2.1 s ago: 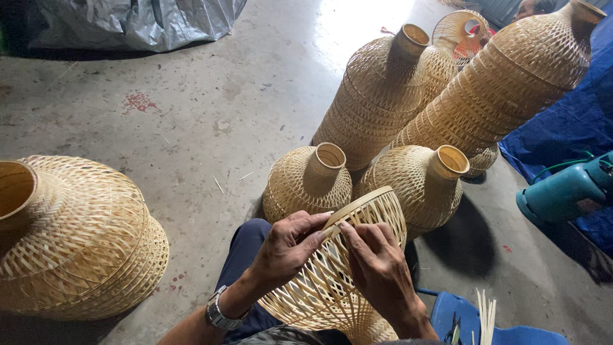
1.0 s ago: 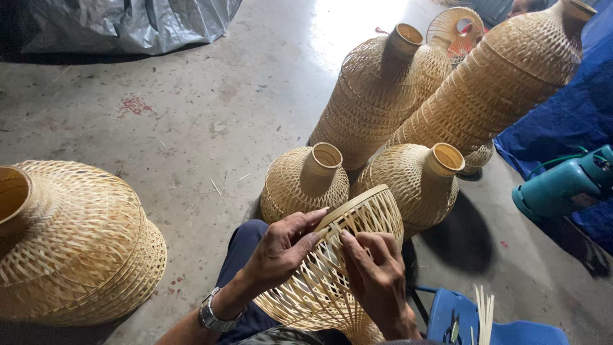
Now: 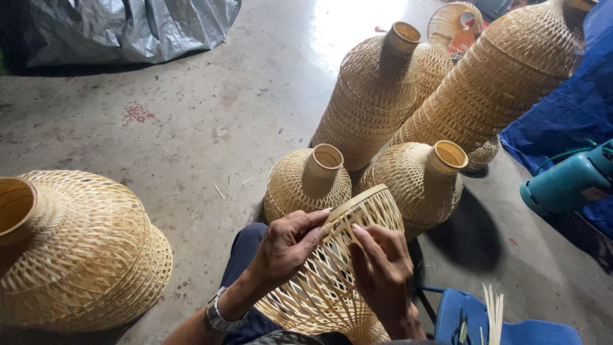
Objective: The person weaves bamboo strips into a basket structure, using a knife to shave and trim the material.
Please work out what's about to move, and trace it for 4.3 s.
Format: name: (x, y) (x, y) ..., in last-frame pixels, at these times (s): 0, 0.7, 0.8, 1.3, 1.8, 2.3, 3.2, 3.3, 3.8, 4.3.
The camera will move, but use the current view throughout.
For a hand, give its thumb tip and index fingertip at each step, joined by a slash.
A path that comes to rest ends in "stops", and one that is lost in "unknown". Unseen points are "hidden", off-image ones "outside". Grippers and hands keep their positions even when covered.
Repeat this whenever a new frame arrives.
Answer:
left hand: (322, 232)/(329, 210) (316, 230)/(326, 212) (315, 229)/(325, 213) (349, 212)/(360, 206) (321, 230)/(332, 214) (318, 233)/(329, 224) (315, 234)/(326, 223) (315, 235)/(326, 223) (293, 229)/(304, 213) (289, 229)/(302, 214)
right hand: (349, 244)/(356, 228) (386, 302)/(394, 294) (386, 301)/(393, 293) (405, 213)/(398, 191) (398, 227)/(387, 213) (388, 236)/(377, 213) stops

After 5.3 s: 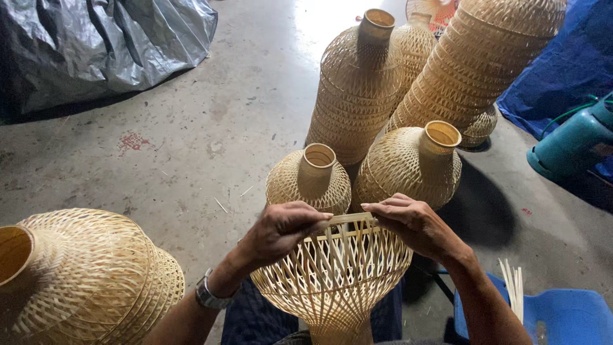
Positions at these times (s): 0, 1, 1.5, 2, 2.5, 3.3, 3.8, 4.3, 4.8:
open-weave bamboo basket with narrow neck: (335, 271) (335, 228) (327, 241) (325, 248) stops
left hand: (321, 227)/(331, 223) (297, 215)/(309, 213) (300, 213)/(312, 208) stops
right hand: (377, 223)/(363, 205) (360, 252)/(370, 232) (326, 231)/(329, 214) (330, 240)/(319, 212) (327, 244)/(319, 215) (327, 245)/(316, 215) (325, 246)/(315, 216) (324, 237)/(316, 216) (327, 231)/(321, 208)

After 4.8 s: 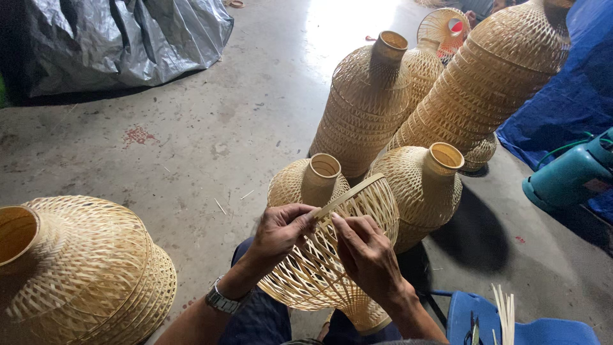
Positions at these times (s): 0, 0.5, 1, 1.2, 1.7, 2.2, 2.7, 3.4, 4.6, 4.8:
left hand: (313, 215)/(323, 215) (314, 216)/(323, 217) (315, 221)/(324, 222) (315, 221)/(324, 223) (316, 222)/(325, 223) (314, 218)/(323, 219) (300, 211)/(313, 207) (305, 225)/(314, 213) stops
right hand: (338, 237)/(335, 214) (338, 249)/(330, 218) (340, 251)/(329, 226) (341, 251)/(329, 226) (342, 256)/(331, 229) (337, 251)/(334, 222) (352, 253)/(360, 233) (328, 239)/(330, 221) (330, 239)/(329, 216) (330, 238)/(327, 212)

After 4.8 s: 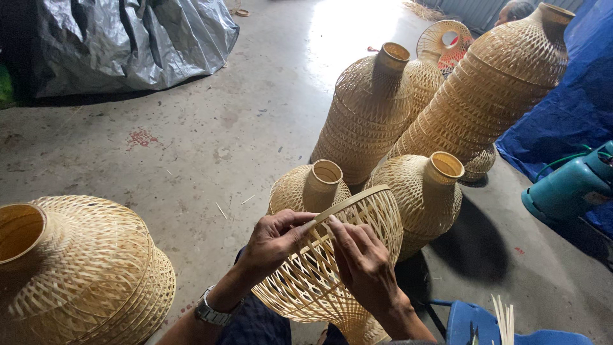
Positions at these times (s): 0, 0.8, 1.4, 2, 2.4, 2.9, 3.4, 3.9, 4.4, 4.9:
open-weave bamboo basket with narrow neck: (332, 265) (333, 264) (333, 267) (334, 268) (334, 265) (331, 242) (339, 218) stops
left hand: (308, 228)/(318, 220) (307, 228)/(318, 219) (309, 231)/(320, 222) (311, 232)/(322, 223) (308, 230)/(319, 221) (274, 225)/(282, 210) (285, 219)/(290, 209) (281, 206)/(283, 203) (286, 204)/(292, 199) (288, 204)/(289, 200)
right hand: (334, 243)/(332, 218) (332, 240)/(344, 216) (338, 246)/(335, 225) (337, 250)/(331, 227) (321, 257)/(331, 233) (410, 286)/(424, 279) (400, 260)/(392, 252) (397, 247)/(390, 239) (405, 252)/(401, 246) (401, 255)/(399, 247)

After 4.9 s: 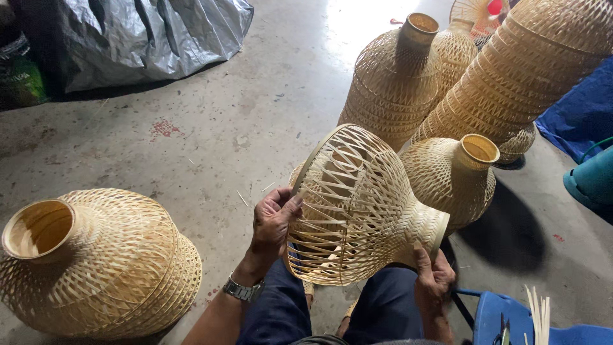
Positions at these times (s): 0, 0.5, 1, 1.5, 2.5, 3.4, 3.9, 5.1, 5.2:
open-weave bamboo basket with narrow neck: (356, 209) (356, 207) (360, 215) (358, 209) (358, 212) (360, 211) (360, 217) (361, 227) (362, 223)
left hand: (298, 197)/(300, 192) (299, 197)/(302, 191) (304, 203)/(309, 190) (297, 206)/(308, 196) (297, 204)/(307, 203) (291, 202)/(309, 204) (296, 210)/(312, 209) (306, 199)/(319, 196) (302, 193)/(319, 196)
right hand: (420, 248)/(417, 239) (421, 245)/(417, 239) (426, 194)/(422, 197) (424, 194)/(421, 195) (425, 208)/(417, 209) (429, 215)/(422, 211) (431, 224)/(425, 218) (425, 217)/(415, 218) (426, 213)/(417, 217)

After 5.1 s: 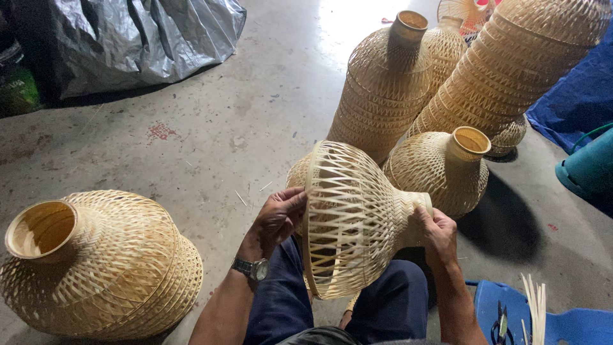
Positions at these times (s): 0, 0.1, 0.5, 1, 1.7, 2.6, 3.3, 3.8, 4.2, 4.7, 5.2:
open-weave bamboo basket with narrow neck: (357, 218) (358, 215) (360, 218) (360, 216) (357, 219) (356, 203) (362, 214) (363, 189) (350, 199) (354, 199) (350, 185)
left hand: (302, 191)/(315, 189) (299, 186)/(315, 188) (309, 212)/(320, 210) (305, 205)/(318, 209) (303, 208)/(315, 208) (304, 200)/(303, 190) (298, 205)/(309, 201) (300, 208)/(304, 195) (288, 184)/(293, 176) (288, 202)/(301, 202) (288, 198)/(293, 189)
right hand: (420, 208)/(411, 209) (421, 204)/(413, 208) (421, 204)/(412, 209) (419, 206)/(410, 210) (414, 217)/(405, 214) (417, 218)/(411, 209) (423, 209)/(417, 207) (421, 221)/(414, 212) (403, 231)/(399, 220) (409, 211)/(404, 203) (403, 221)/(400, 211)

